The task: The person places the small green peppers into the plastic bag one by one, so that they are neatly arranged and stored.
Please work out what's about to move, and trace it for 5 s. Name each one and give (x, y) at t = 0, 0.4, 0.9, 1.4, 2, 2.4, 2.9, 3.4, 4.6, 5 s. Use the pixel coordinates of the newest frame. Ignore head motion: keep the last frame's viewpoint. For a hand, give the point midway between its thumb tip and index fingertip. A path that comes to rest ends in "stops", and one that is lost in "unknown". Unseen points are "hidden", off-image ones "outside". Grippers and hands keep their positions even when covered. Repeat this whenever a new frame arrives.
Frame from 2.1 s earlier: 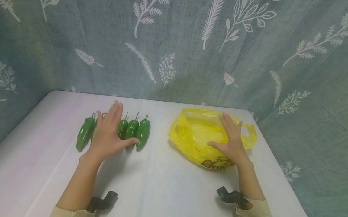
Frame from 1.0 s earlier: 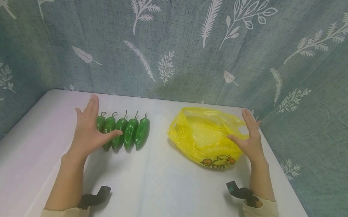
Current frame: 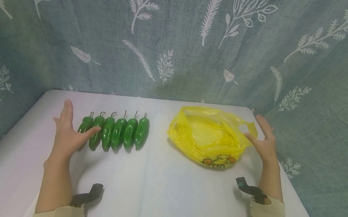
small green pepper: (84, 130) (84, 130) (84, 130) (82, 131) (81, 129) (80, 129) (76, 127) (80, 123) (112, 119) (131, 118)
left hand: (80, 115) (69, 118) (70, 123) (78, 125) (79, 127) (78, 127) (72, 125) (76, 122) (109, 117) (128, 116)
right hand: (246, 124) (245, 128) (239, 132) (228, 138) stops

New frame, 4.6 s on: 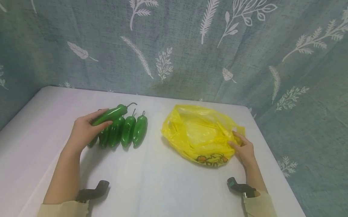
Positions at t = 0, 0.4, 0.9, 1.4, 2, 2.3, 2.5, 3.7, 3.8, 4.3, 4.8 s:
small green pepper: (110, 115) (130, 114) (156, 122) (175, 119) (195, 120) (195, 119) (195, 120) (195, 120) (196, 121) (194, 121) (192, 121)
left hand: (106, 115) (126, 114) (151, 122) (170, 119) (189, 119) (188, 119) (188, 118) (191, 118) (192, 119) (192, 120) (186, 123)

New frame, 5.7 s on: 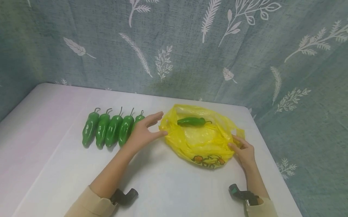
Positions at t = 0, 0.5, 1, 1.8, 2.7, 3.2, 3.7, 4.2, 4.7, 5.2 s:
small green pepper: (90, 128) (90, 128) (90, 128) (90, 128) (90, 128) (91, 127) (89, 124) (85, 124) (83, 123) (84, 118)
left hand: (161, 121) (139, 120) (122, 117) (92, 109) (83, 114) (84, 118) (84, 120) (82, 122) (78, 122) (80, 117)

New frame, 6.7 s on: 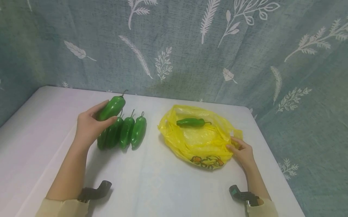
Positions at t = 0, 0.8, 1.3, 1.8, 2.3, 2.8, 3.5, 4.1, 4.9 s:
small green pepper: (111, 108) (139, 104) (159, 108) (181, 114) (195, 121) (201, 128) (196, 128) (197, 128) (193, 128)
left hand: (108, 108) (137, 105) (156, 109) (176, 115) (191, 122) (196, 128) (190, 127) (189, 126) (185, 121)

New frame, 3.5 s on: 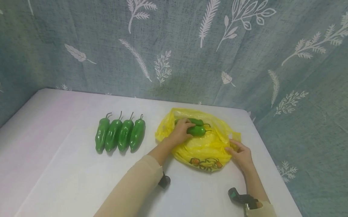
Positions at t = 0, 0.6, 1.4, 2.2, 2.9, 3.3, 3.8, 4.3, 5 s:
left hand: (189, 130) (188, 128) (184, 124) (167, 116) (143, 116) (127, 114) (110, 114) (99, 115) (96, 120)

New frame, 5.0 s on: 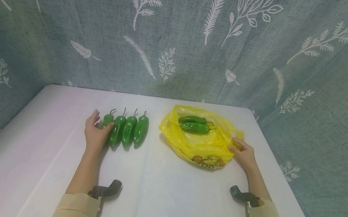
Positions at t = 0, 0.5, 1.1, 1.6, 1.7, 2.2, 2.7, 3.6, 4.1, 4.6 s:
small green pepper: (107, 125) (104, 124) (103, 123) (100, 122) (100, 123) (97, 121) (97, 120) (111, 114) (125, 120) (142, 122)
left hand: (100, 116) (98, 117) (99, 121) (96, 122) (95, 122) (93, 118) (92, 118) (106, 115) (120, 120) (137, 120)

